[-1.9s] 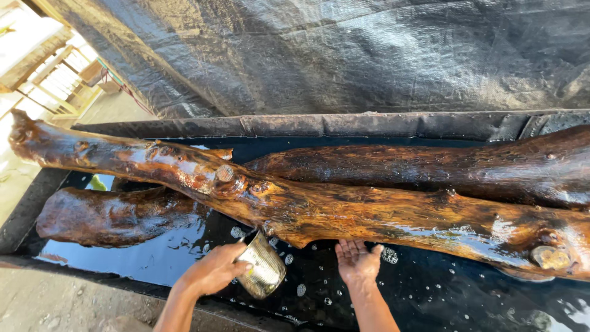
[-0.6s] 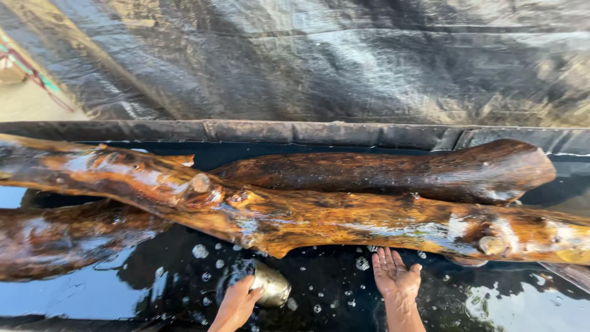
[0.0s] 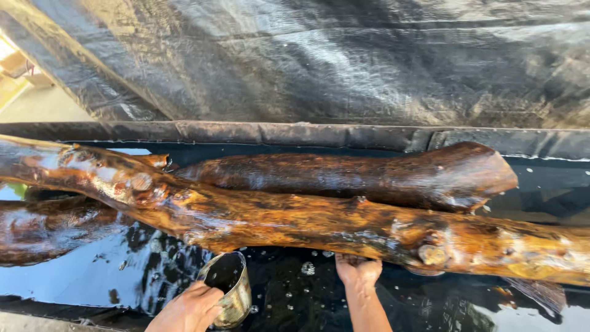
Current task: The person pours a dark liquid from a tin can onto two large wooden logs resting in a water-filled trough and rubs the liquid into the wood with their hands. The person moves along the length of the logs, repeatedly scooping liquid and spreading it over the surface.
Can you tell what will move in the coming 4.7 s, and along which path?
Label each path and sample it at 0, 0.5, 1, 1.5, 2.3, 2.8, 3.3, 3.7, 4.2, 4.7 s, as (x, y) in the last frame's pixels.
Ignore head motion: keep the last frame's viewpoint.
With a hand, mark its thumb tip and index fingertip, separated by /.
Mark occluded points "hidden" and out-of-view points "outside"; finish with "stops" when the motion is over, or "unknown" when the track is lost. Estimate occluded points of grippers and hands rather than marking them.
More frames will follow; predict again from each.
ribbed metal tin can: (228, 290) (344, 282) (389, 283) (404, 298) (477, 307) (484, 308) (515, 320) (474, 304) (537, 319) (511, 308)
left hand: (218, 312)/(218, 299) (336, 292)/(328, 284) (384, 289)/(375, 279) (402, 304)/(392, 296) (474, 306)/(467, 300) (481, 301)/(475, 297) (511, 314)/(502, 308) (472, 298)/(466, 295) (535, 306)/(527, 302) (505, 295)/(497, 293)
right hand: (379, 247)/(363, 235) (409, 252)/(392, 229) (429, 271)/(406, 239) (455, 278)/(424, 241) (493, 271)/(463, 248) (551, 299)/(517, 260) (522, 256)/(509, 253) (528, 258)/(515, 262) (582, 268)/(557, 261) (568, 265)/(557, 265)

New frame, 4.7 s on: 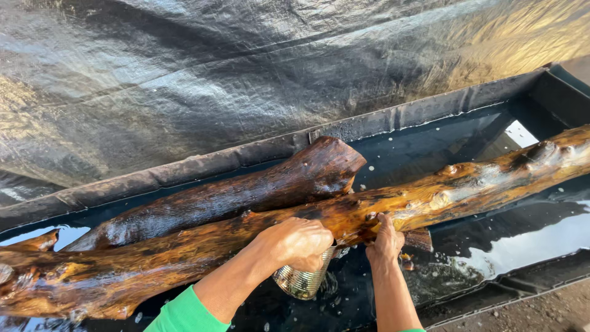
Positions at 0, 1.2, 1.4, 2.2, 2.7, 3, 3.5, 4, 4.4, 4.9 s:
ribbed metal tin can: (305, 265) (344, 188) (313, 175) (328, 187) (324, 270) (285, 311) (280, 305) (264, 313) (278, 292) (324, 193)
left hand: (298, 257)/(296, 257) (347, 180)/(342, 176) (321, 162)/(319, 160) (349, 165)/(338, 163) (311, 256)/(298, 265) (267, 308)/(265, 320) (266, 300)/(255, 304) (270, 323)/(263, 326) (274, 304)/(272, 296) (319, 183)/(316, 180)
right hand: (383, 213)/(382, 215) (384, 199)/(378, 207) (382, 202)/(380, 212) (379, 204)/(381, 213) (378, 205)/(379, 211) (375, 206)/(376, 209) (369, 207)/(371, 213) (369, 207)/(370, 214) (373, 207)/(375, 209) (377, 205)/(375, 212)

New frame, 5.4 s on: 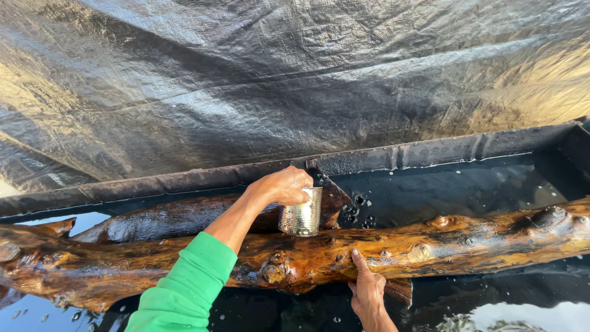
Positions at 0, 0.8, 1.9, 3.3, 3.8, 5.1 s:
ribbed metal tin can: (301, 209) (242, 223) (178, 266) outside (256, 305) (268, 307)
left hand: (302, 199)/(307, 193) (255, 205)/(253, 206) (174, 249)/(170, 248) outside (258, 301)/(249, 302) (272, 289)/(270, 288)
right hand: (356, 252)/(355, 262) (351, 252)/(362, 264) (348, 255)/(356, 261) (308, 280)/(319, 231) (311, 281)/(324, 234) (316, 288)/(326, 234)

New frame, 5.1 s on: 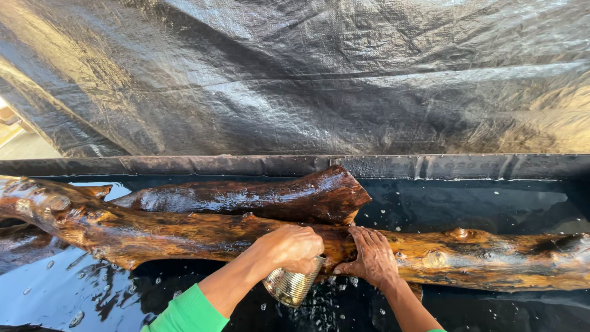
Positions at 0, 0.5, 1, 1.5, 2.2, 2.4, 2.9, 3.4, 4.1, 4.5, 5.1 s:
ribbed metal tin can: (294, 276) (309, 276) (274, 279) (327, 297) (352, 313) (355, 311) (352, 320) (352, 312) (415, 322) (479, 294) (445, 287)
left hand: (300, 260)/(297, 260) (312, 262)/(311, 262) (284, 264)/(278, 261) (318, 301)/(315, 296) (353, 328)/(348, 322) (355, 328)/(354, 320) outside/(329, 319) outside/(301, 325) (369, 269)/(354, 237) (400, 275)/(386, 234) (392, 275)/(378, 234)
right hand: (335, 272)/(350, 224) (338, 274)/(355, 226) (338, 273)/(351, 225) (351, 275)/(364, 228) (366, 328)/(358, 299) outside/(356, 303) (357, 329)/(371, 320) (354, 316)/(368, 323) (418, 331)/(423, 312) (484, 312)/(492, 301) (447, 301)/(455, 283)

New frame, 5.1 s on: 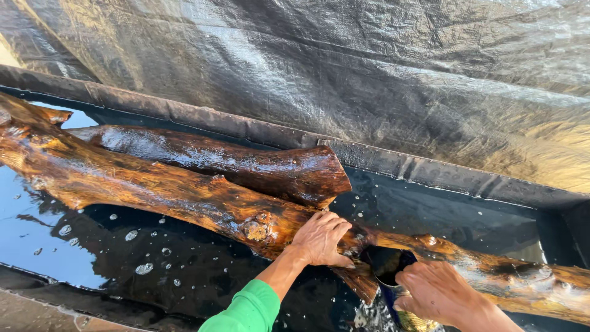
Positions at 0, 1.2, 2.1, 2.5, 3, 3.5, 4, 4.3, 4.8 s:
ribbed metal tin can: (402, 290) (473, 287) (461, 281) (518, 293) outside outside outside outside outside
left hand: (351, 268)/(348, 224) (357, 271)/(350, 225) (355, 273)/(351, 227) (351, 270)/(345, 224) (347, 265)/(342, 221) (386, 264)/(371, 232) (384, 256)/(372, 229) (380, 255)/(366, 229) (377, 257)/(365, 231)
right hand: (400, 306)/(412, 288) (477, 307)/(475, 300) (441, 289)/(444, 292) (485, 298)/(485, 296) outside outside outside outside outside

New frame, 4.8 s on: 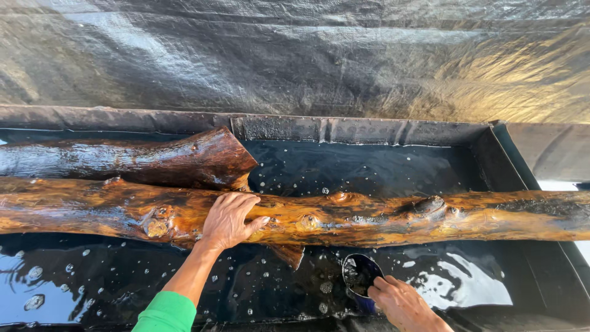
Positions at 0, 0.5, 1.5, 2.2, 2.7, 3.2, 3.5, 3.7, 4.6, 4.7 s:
ribbed metal tin can: (364, 282) (379, 276) (391, 262) (386, 260) (386, 250) (406, 275) (429, 272) (433, 272) (425, 274) (433, 271)
left hand: (266, 220)/(256, 197) (318, 253)/(322, 215) (326, 230)/(338, 207) (323, 230)/(334, 207) (317, 231)/(331, 206) (320, 236)/(333, 206) (351, 247)/(354, 206) (364, 247)/(364, 205) (368, 248)/(364, 204) (383, 252)/(383, 208)
right hand: (380, 304)/(376, 297) (387, 288)/(386, 277) (386, 269)/(386, 256) (378, 260)/(380, 251) (384, 257)/(385, 252) (417, 295)/(414, 292) (423, 288)/(425, 287) (428, 290)/(431, 288) (442, 301)/(442, 291) (446, 298)/(448, 288)

